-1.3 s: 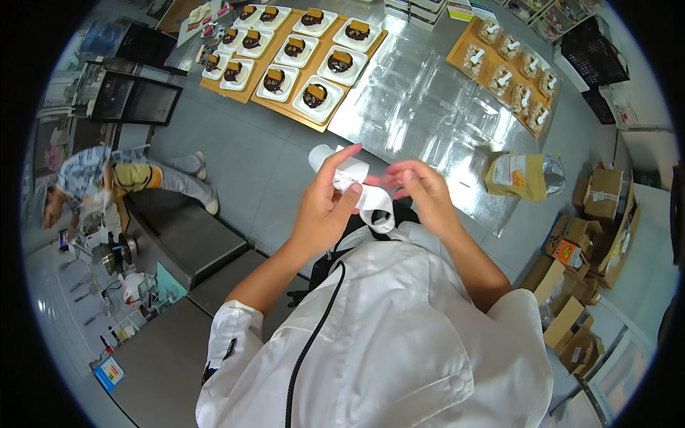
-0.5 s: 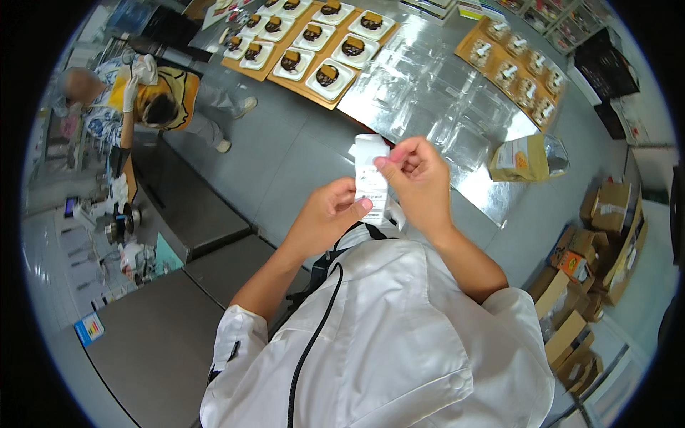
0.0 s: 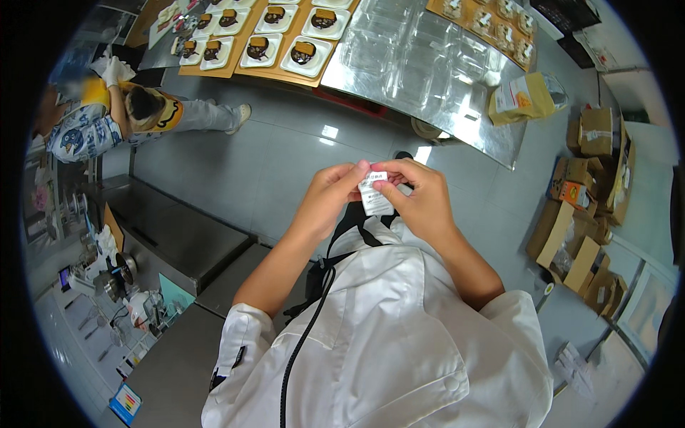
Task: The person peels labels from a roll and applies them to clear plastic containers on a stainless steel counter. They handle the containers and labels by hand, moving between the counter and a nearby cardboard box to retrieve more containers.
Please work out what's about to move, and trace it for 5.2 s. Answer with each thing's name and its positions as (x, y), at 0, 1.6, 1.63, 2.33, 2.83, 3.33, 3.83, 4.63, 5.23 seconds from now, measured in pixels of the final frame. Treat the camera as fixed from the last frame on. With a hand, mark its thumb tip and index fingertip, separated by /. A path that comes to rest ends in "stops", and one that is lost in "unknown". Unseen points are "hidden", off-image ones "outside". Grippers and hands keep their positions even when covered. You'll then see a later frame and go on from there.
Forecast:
white label roll strip: (374, 195) (391, 156) (392, 159) (414, 141) (434, 124) (461, 134) (446, 133) (405, 135) (368, 129)
clear plastic container: (455, 98) (455, 98) (455, 98) (455, 98) (447, 78) (437, 76) (437, 70) (462, 102) (455, 103)
small white printed label: (375, 186) (448, 126) (449, 126) (486, 127) (477, 87) (470, 72) (457, 80) hidden hidden
left hand: (365, 164)/(373, 180) (395, 129)/(395, 130) (400, 128)/(400, 124) (429, 94)/(426, 92) (426, 63)/(429, 67) (451, 66)/(453, 68) (433, 64)/(448, 74) (410, 106)/(414, 103) (345, 100)/(355, 96)
right hand: (379, 183)/(378, 165) (455, 126)/(457, 125) (456, 128)/(458, 127) (494, 130)/(493, 130) (486, 91)/(487, 91) (472, 76)/(477, 80) (453, 83)/(469, 74) (446, 114)/(448, 110) (429, 113)/(436, 93)

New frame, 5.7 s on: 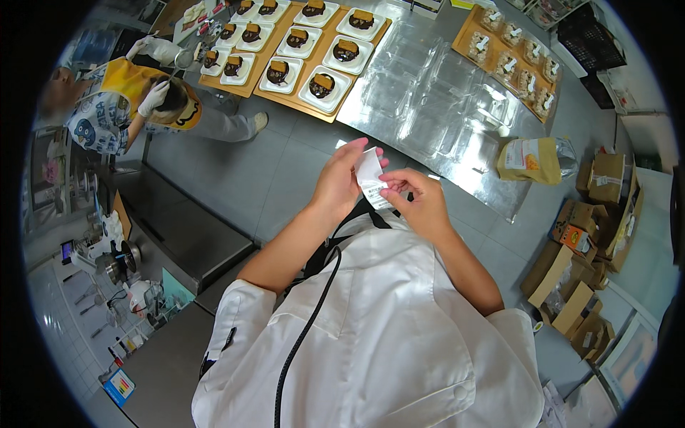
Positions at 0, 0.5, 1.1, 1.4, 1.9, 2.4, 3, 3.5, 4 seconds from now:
white label roll strip: (371, 180) (373, 189) (355, 156) (363, 132) (356, 118) (395, 200) (377, 215) (329, 207) (326, 208)
clear plastic container: (378, 109) (378, 109) (378, 109) (378, 109) (378, 99) (366, 159) (347, 152) (332, 160) (349, 175)
small white printed label: (378, 196) (378, 199) (436, 192) (445, 195) (458, 197) (412, 166) (372, 156) (360, 183) hidden
left hand: (362, 149)/(367, 141) (369, 165)/(379, 162) (384, 153)/(380, 133) (382, 138)/(383, 124) (377, 125)/(379, 122) (348, 169)/(354, 174) (337, 183)/(348, 181) (339, 190)/(336, 191) (356, 220)/(353, 218)
right hand: (383, 192)/(383, 177) (390, 192)/(389, 187) (447, 196)/(449, 194) (456, 198)/(457, 195) (468, 199)/(470, 197) (429, 166)/(430, 160) (380, 157)/(388, 149) (399, 162)/(408, 127) (377, 214)/(366, 201)

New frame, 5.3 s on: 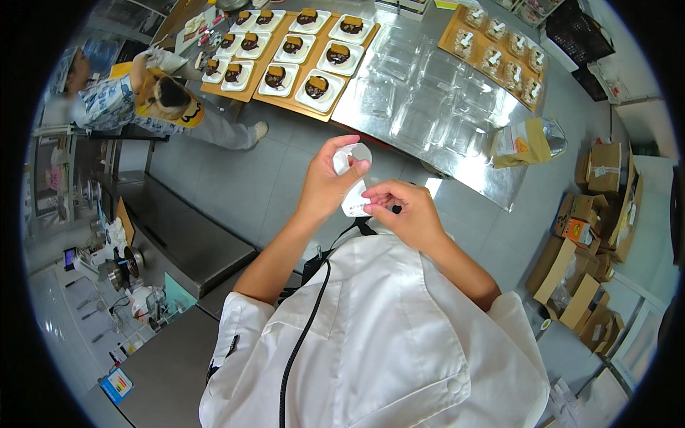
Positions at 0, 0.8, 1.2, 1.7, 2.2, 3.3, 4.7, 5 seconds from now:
white label roll strip: (352, 177) (326, 169) (328, 182) (302, 180) (281, 150) (311, 198) (300, 185) (318, 181)
clear plastic container: (396, 58) (396, 58) (396, 58) (388, 51) (345, 175) (286, 159) (398, 51) (394, 57)
small white printed label: (358, 205) (344, 201) (417, 55) (377, 31) (321, 141) (310, 172) hidden hidden
left hand: (366, 165)/(358, 139) (342, 177)/(349, 173) (320, 171)/(329, 169) (317, 197)/(325, 200) (337, 210)/(331, 181) (309, 186)/(326, 178) (298, 189)/(301, 173) (322, 179)/(329, 163)
right hand: (368, 209)/(365, 193) (353, 200)/(351, 190) (412, 83)/(423, 64) (392, 59)/(382, 37) (397, 171)/(345, 137) (309, 173)/(326, 163) (398, 65)/(395, 58) (353, 182)/(348, 167)

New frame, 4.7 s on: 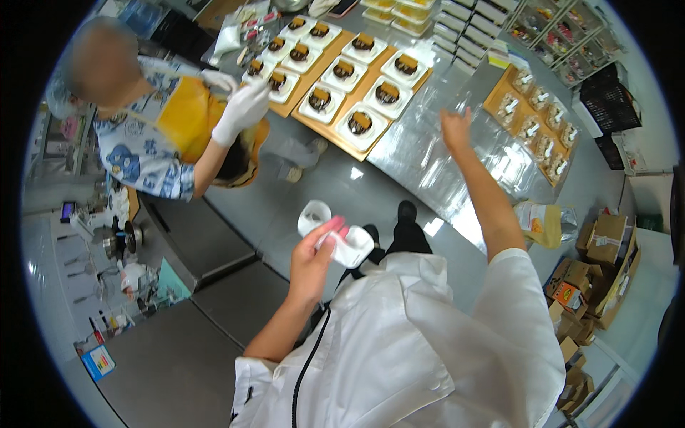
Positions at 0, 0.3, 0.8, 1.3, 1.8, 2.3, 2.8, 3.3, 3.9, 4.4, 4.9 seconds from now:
white label roll strip: (334, 233) (353, 234) (404, 267) (474, 326) (411, 282) (353, 241) (359, 165) (345, 247) (353, 242) (354, 233) (325, 226)
clear plastic container: (440, 174) (440, 174) (440, 174) (440, 174) (440, 174) (461, 168) (428, 190) (304, 181) (290, 167) (309, 161) (404, 165)
small white printed label: hidden (373, 256) (413, 302) (474, 338) (540, 242) (481, 117) (422, 167) (349, 205) (316, 191) (328, 191) hidden
left hand: (332, 238)/(337, 220) (358, 234)/(366, 218) (417, 291)/(424, 278) (478, 328)/(480, 319) (413, 276)/(420, 274) (350, 236)/(359, 237) (410, 223)/(401, 201) (319, 219)/(319, 217) (326, 209)/(328, 210) (324, 207)/(327, 211) (339, 221)/(336, 204)
right hand: (441, 119)/(440, 111) (388, 246)/(386, 231) (419, 305)/(423, 296) (481, 343)/(484, 343) (521, 268)/(537, 252) (484, 151)/(482, 124) (469, 201)/(442, 173) (363, 200)/(366, 191) (320, 193)/(333, 191) (371, 181)/(385, 155) (417, 186)/(414, 181)

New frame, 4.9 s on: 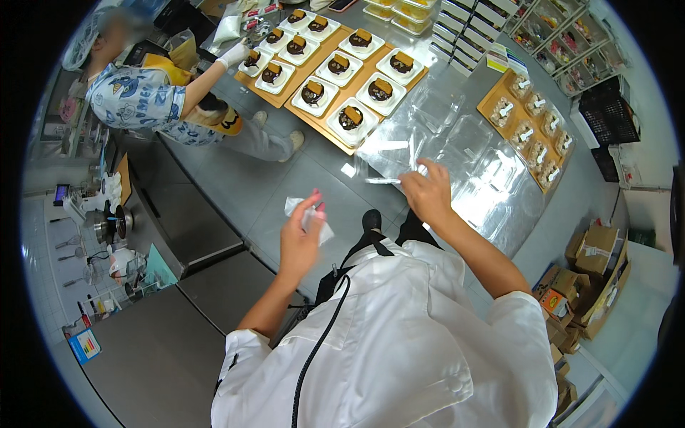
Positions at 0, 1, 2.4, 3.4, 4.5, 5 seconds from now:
white label roll strip: (307, 218) (319, 214) (380, 243) (426, 281) (355, 265) (363, 274)
clear plastic container: (392, 163) (428, 170) (435, 182) stops
clear plastic container: (498, 168) (498, 168) (498, 168) (498, 168) (501, 175) (506, 150)
small white printed label: hidden (337, 237) (393, 264) (447, 287) (513, 166) (532, 163)
left hand: (321, 214)/(319, 197) (320, 205)/(323, 191) (384, 245)/(375, 233) (440, 289)/(437, 274) (361, 279)/(368, 276) (370, 287)/(379, 280)
right hand: (403, 184)/(400, 179) (411, 158)/(413, 158) (403, 263)/(398, 246) (450, 291)/(453, 288) (519, 199)/(516, 174) (526, 189)/(535, 170)

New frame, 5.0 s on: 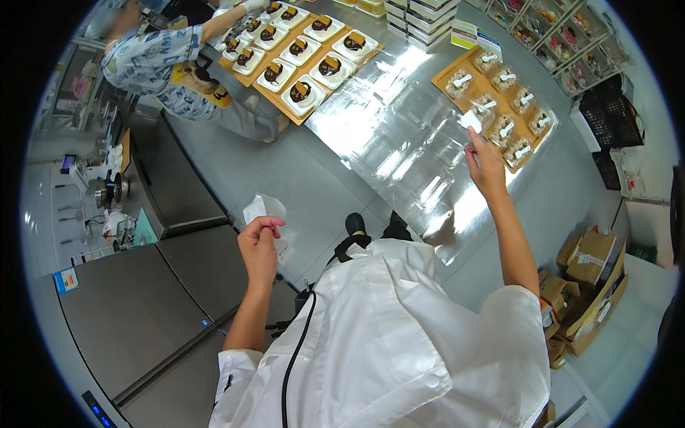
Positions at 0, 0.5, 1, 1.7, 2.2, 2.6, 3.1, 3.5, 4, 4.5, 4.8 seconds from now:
white label roll strip: (264, 215) (276, 202) (297, 245) (286, 231) (245, 204) (271, 193) (288, 275) (362, 300) (512, 321) (601, 273) (625, 243)
clear plastic container: (472, 127) (326, 186) (276, 163) (280, 163) (317, 163) (454, 118) (447, 155) (447, 155) hidden hidden hidden
small white printed label: (471, 121) (266, 161) (268, 200) (263, 189) hidden hidden hidden hidden hidden hidden hidden
left hand: (270, 229)/(280, 223) (307, 240)/(300, 231) (277, 203)/(282, 202) (281, 200)/(283, 198) (295, 227)/(293, 219) (289, 212)/(286, 195) (301, 275)/(300, 265) (369, 313)/(376, 295) (517, 316)/(522, 310) (605, 270)/(605, 267) (629, 240)/(628, 239)
right hand: (469, 153)/(471, 125) (330, 194)/(283, 163) (274, 199)/(283, 170) (276, 182)/(296, 130) (295, 204)/(270, 187) (444, 117)/(448, 116) (422, 119)/(428, 116) (450, 221)/(452, 221) (427, 360)/(426, 357) (478, 338)/(475, 337) (536, 315)/(532, 315)

